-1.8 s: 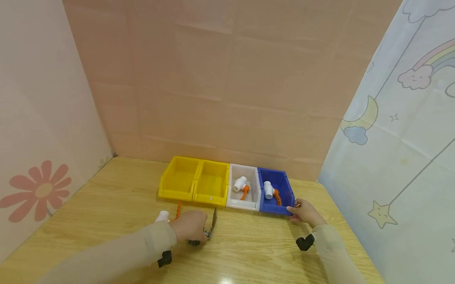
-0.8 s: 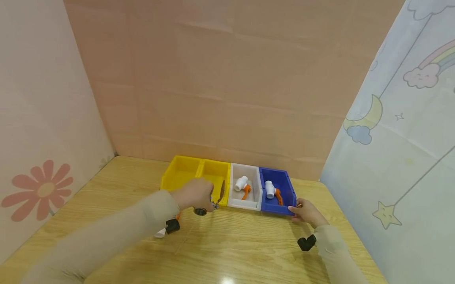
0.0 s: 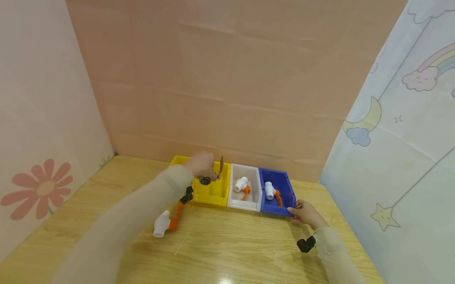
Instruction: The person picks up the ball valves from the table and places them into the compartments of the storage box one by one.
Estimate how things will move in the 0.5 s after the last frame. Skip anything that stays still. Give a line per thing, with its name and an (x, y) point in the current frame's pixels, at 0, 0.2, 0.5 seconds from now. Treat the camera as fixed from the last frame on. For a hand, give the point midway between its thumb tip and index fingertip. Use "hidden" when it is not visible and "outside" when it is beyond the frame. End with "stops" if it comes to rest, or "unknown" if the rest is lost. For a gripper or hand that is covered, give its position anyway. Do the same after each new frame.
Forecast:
metal ball valve with brown lever: (210, 177) (214, 182) (222, 192)
left hand: (214, 181) (219, 185) (226, 195)
right hand: (297, 212) (300, 214) (308, 218)

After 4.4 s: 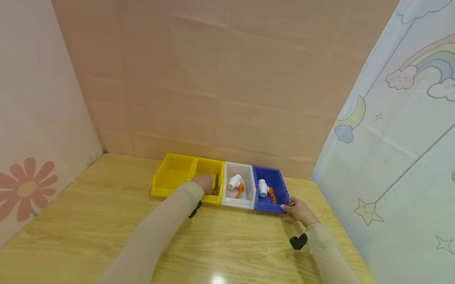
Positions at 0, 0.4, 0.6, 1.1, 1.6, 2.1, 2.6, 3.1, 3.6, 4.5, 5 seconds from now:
left hand: (212, 194) (212, 195) (213, 193) (217, 176) (211, 167) (194, 178) (174, 199) (169, 212) (169, 220) (168, 227) (166, 229)

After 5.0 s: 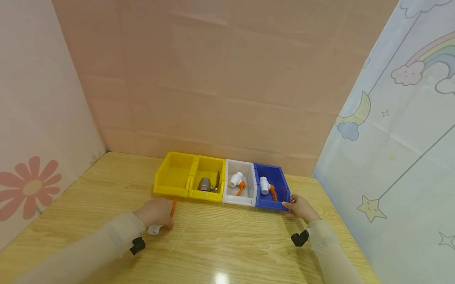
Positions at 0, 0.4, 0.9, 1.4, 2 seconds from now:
white ball valve with orange lever: (159, 224) (159, 224) (158, 224) (157, 215) (163, 186)
left hand: (169, 227) (170, 226) (169, 226) (167, 219) (174, 190)

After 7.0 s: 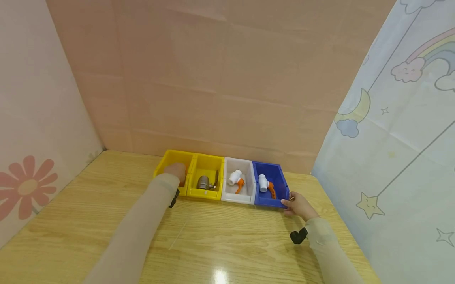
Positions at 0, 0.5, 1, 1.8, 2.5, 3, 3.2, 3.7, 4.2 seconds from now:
left hand: (183, 180) (184, 179) (184, 179) (181, 184) (183, 182) (185, 177) (185, 179) (182, 192) (180, 198)

